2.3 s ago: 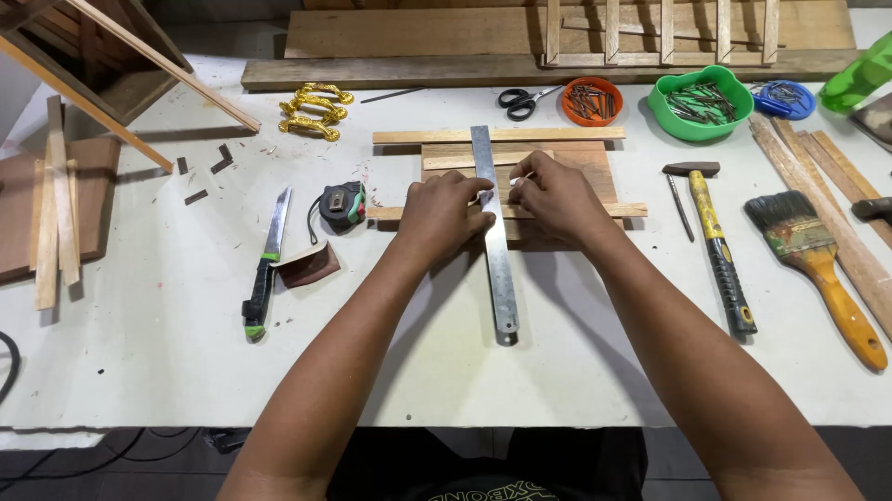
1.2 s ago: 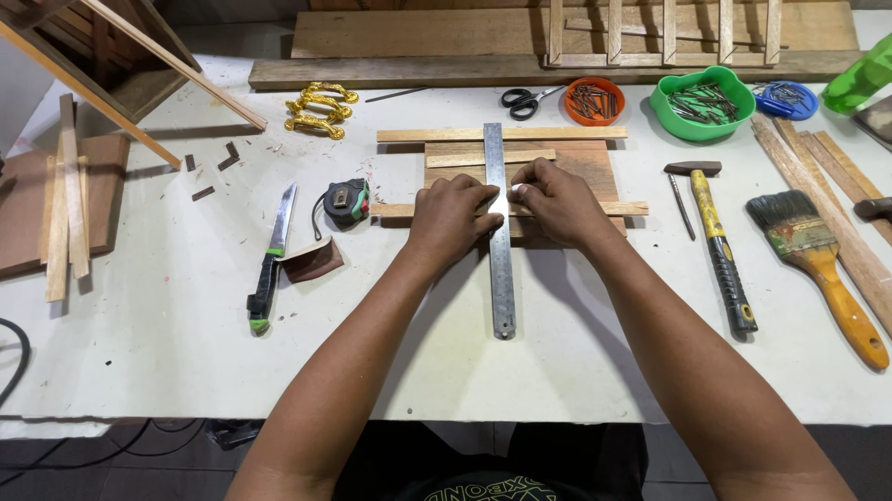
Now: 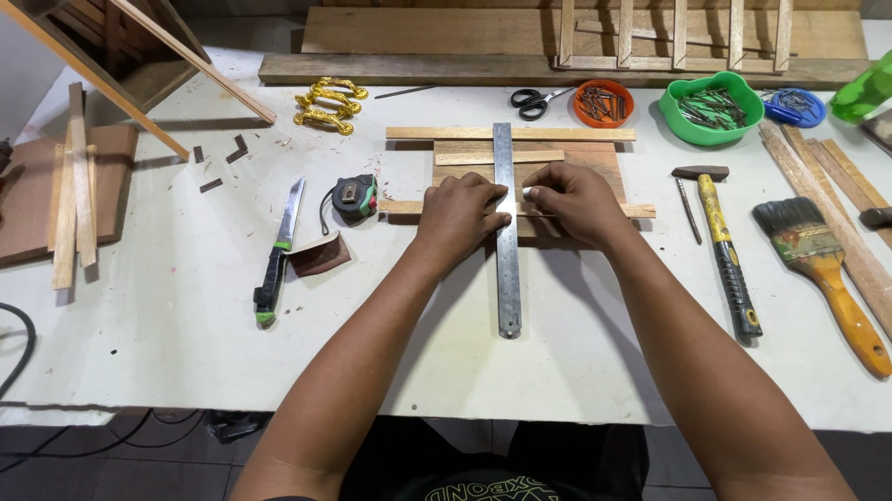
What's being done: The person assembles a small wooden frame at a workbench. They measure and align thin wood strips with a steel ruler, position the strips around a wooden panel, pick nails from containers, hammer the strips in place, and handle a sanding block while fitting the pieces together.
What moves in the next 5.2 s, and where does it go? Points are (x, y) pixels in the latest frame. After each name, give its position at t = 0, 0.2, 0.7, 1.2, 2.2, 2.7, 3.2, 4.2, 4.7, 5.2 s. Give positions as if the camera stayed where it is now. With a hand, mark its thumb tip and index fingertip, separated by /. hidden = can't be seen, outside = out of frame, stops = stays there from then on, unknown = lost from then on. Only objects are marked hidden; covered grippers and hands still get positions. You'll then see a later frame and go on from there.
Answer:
steel ruler: (506, 228) (507, 233) (489, 228) (498, 243) (493, 237) (478, 244) stops
small white chalk piece: (527, 191) (517, 190) (494, 192) (507, 203) (497, 188) (494, 187) (490, 189) (489, 191) (487, 199) (487, 198)
long thin wood strip: (517, 209) (517, 209) (517, 209) (535, 216) (555, 209) stops
left hand: (510, 221)/(502, 195) (507, 218)/(503, 192) (481, 203)/(480, 179) (484, 219)/(493, 189) (480, 189)/(481, 169) (464, 203)/(468, 183) (476, 228)/(474, 194) stops
right hand: (531, 192)/(530, 189) (522, 189)/(523, 185) (499, 192)/(496, 190) (509, 202)/(511, 200) (503, 187)/(498, 187) (494, 188)/(498, 184) (493, 189)/(495, 185) (490, 190)/(493, 189) (488, 200)/(492, 198) (487, 198)/(492, 196)

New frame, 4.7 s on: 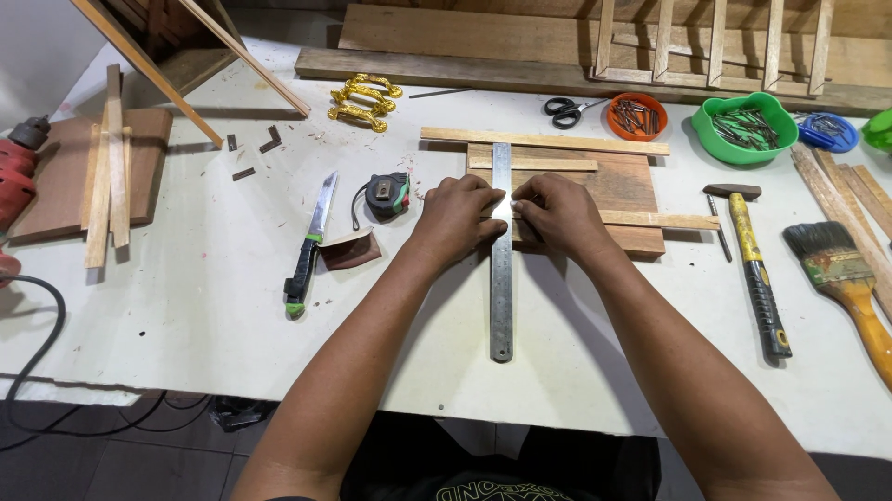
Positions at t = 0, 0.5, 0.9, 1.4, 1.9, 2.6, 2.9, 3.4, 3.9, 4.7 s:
steel ruler: (502, 250) (503, 250) (503, 249) (505, 250) (504, 268) stops
small white chalk piece: (514, 203) (515, 202) (530, 181) (522, 183) (532, 167) (558, 166) (562, 182) hidden hidden hidden
long thin wood strip: (544, 141) (544, 141) (544, 141) (544, 141) (552, 145) (567, 161) (570, 176) stops
left hand: (503, 230)/(500, 195) (502, 228)/(500, 193) (504, 228)/(500, 194) (507, 204)/(502, 177) (500, 168)/(488, 155) (495, 160)/(497, 149) (490, 170)/(492, 148) (515, 210)/(505, 164) (496, 195)/(488, 185) (510, 200)/(495, 193)
right hand: (515, 204)/(519, 203) (515, 202)/(519, 200) (535, 182)/(532, 181) (526, 183)/(522, 184) (533, 166)/(537, 162) (558, 163)/(562, 162) (560, 180)/(566, 178) (533, 191)/(537, 189) (541, 188)/(548, 187) (529, 185)/(532, 182)

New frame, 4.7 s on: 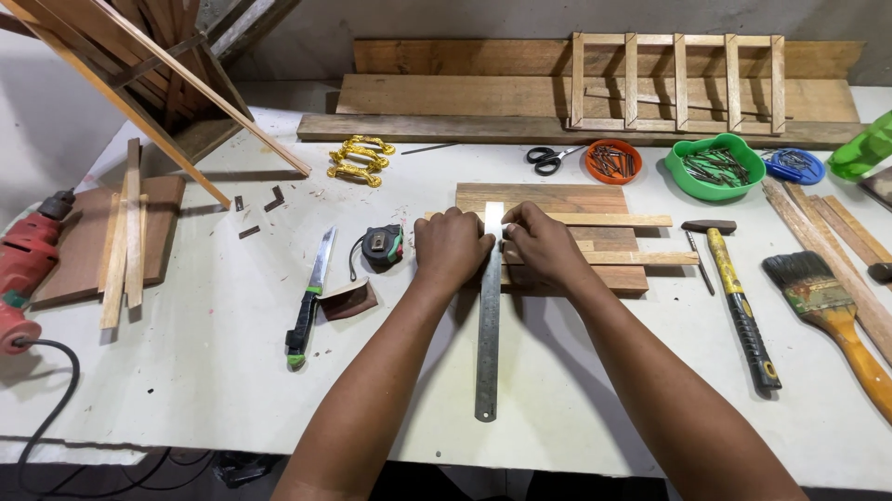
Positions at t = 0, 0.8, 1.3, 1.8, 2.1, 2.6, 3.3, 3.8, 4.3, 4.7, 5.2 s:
steel ruler: (489, 308) (476, 277) (477, 277) (480, 277) (478, 277) (479, 271) (523, 250) (543, 253) stops
small white chalk piece: hidden (498, 198) (487, 200) (487, 202) (488, 210) (511, 202) (548, 188) (556, 193) (558, 201) (552, 205) (551, 206)
long thin wood strip: (548, 220) (548, 209) (547, 210) (547, 210) (547, 210) (540, 203) (567, 199) stops
left hand: (491, 240)/(477, 235) (475, 224)/(476, 199) (477, 223)/(476, 198) (479, 223)/(478, 198) (478, 224)/(476, 200) (489, 233)/(468, 202) (525, 198)/(513, 174) (534, 206)/(524, 180) (546, 225)/(539, 201) stops
right hand: (508, 226)/(511, 223) (500, 196)/(504, 195) (489, 199)/(492, 195) (487, 202)/(492, 199) (490, 211)/(494, 206) (503, 207)/(502, 202) (553, 189)/(546, 185) (559, 192)/(556, 194) (561, 199)/(562, 199) (554, 204)/(554, 200) (552, 206)/(556, 201)

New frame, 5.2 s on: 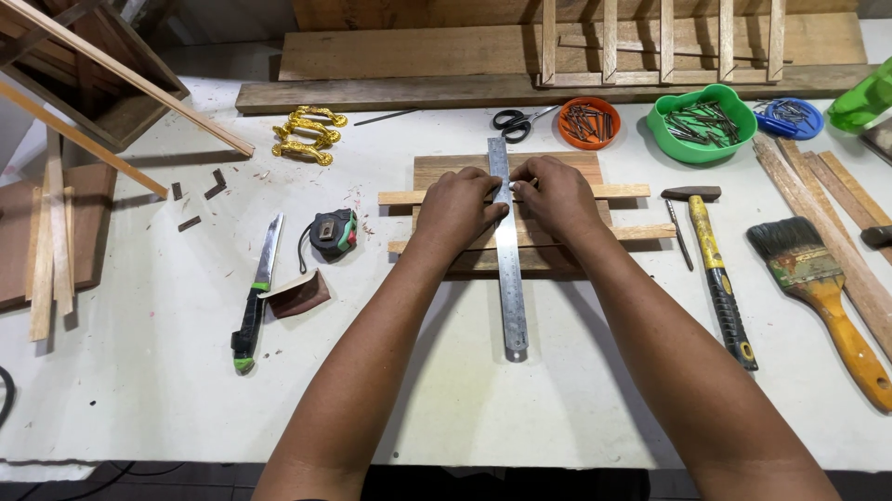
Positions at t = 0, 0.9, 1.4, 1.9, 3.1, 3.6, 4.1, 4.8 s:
steel ruler: (507, 246) (504, 245) (499, 242) (556, 218) (541, 223) stops
small white chalk piece: (513, 185) (511, 195) (504, 199) (556, 176) (549, 167) (546, 167) (550, 172) (556, 179)
left hand: (505, 210)/(498, 184) (503, 209)/(495, 182) (500, 210)/(487, 181) (538, 194)/(529, 166) (541, 207)/(531, 176) stops
right hand: (514, 185)/(518, 179) (514, 195)/(514, 189) (508, 198)/(509, 192) (560, 175)/(555, 173) (553, 167)/(554, 163) (549, 167)/(552, 164) (547, 178)/(548, 172) (560, 180)/(559, 174)

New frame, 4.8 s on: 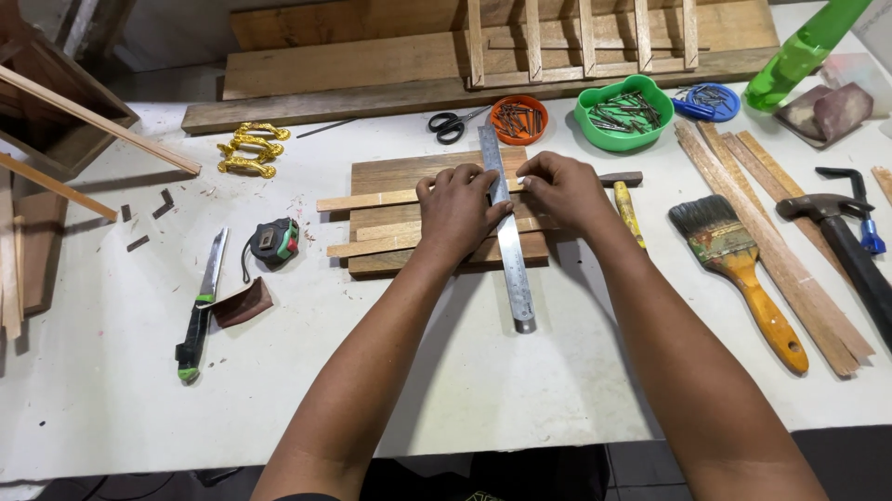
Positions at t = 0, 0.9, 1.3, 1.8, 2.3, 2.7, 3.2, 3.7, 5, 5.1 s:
steel ruler: (506, 227) (484, 228) (464, 222) (412, 232) (376, 201) (348, 153) (359, 157) (347, 161) stops
small white chalk piece: (521, 181) (504, 202) (482, 206) (473, 217) (464, 229) stops
left hand: (510, 208)/(494, 176) (486, 208)/(487, 187) (450, 212)/(471, 187) (445, 234)/(440, 205) (413, 203)/(423, 182) (363, 163)/(372, 149) (372, 165)/(378, 144) (429, 215)/(429, 197) (566, 154)/(565, 149) (568, 149)/(568, 148)
right hand: (524, 182)/(524, 175) (506, 203)/(507, 200) (485, 207)/(486, 198) (449, 238)/(454, 227) (436, 198)/(437, 167) (411, 164)/(407, 140) (416, 163)/(415, 145) (450, 208)/(456, 196) (572, 155)/(584, 150) (580, 154)/(588, 150)

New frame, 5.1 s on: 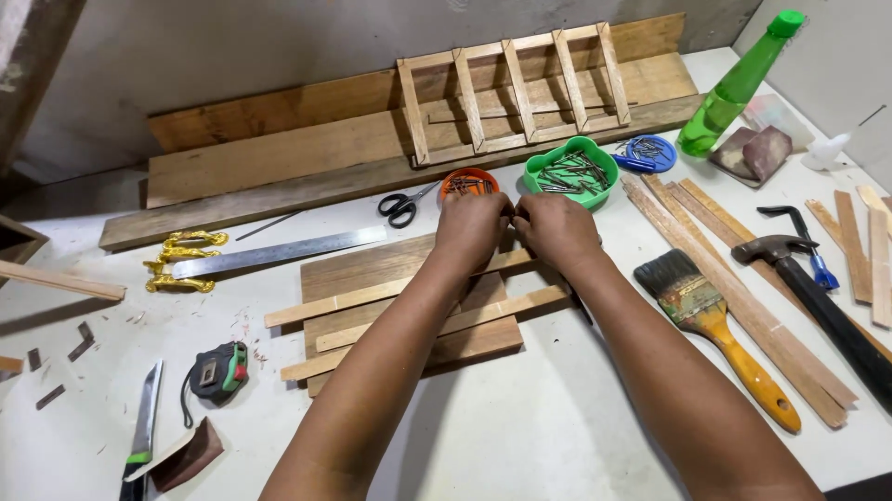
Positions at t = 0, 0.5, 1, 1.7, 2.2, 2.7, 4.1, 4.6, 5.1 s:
long thin wood strip: (410, 285) (410, 285) (420, 288) (417, 268) (412, 266) (412, 266) (412, 266) (412, 266) (430, 259)
short wood strip: (390, 326) (390, 326) (390, 326) (390, 326) (399, 344) (384, 357) (334, 342) (305, 336) (316, 335)
left hand: (505, 219)/(505, 217) (494, 235)/(495, 224) (420, 288)/(420, 276) (417, 282)/(411, 261) (393, 348)/(393, 328) (374, 361)/(373, 340) (321, 330)/(318, 324) (297, 304)/(264, 270) (312, 298)/(283, 273)
right hand: (517, 222)/(525, 217) (505, 238)/(514, 226) (446, 286)/(446, 271) (446, 274)/(446, 254) (424, 338)/(424, 322) (406, 350)/(407, 335) (359, 335)/(360, 334) (319, 355)/(345, 329) (349, 294)/(347, 271)

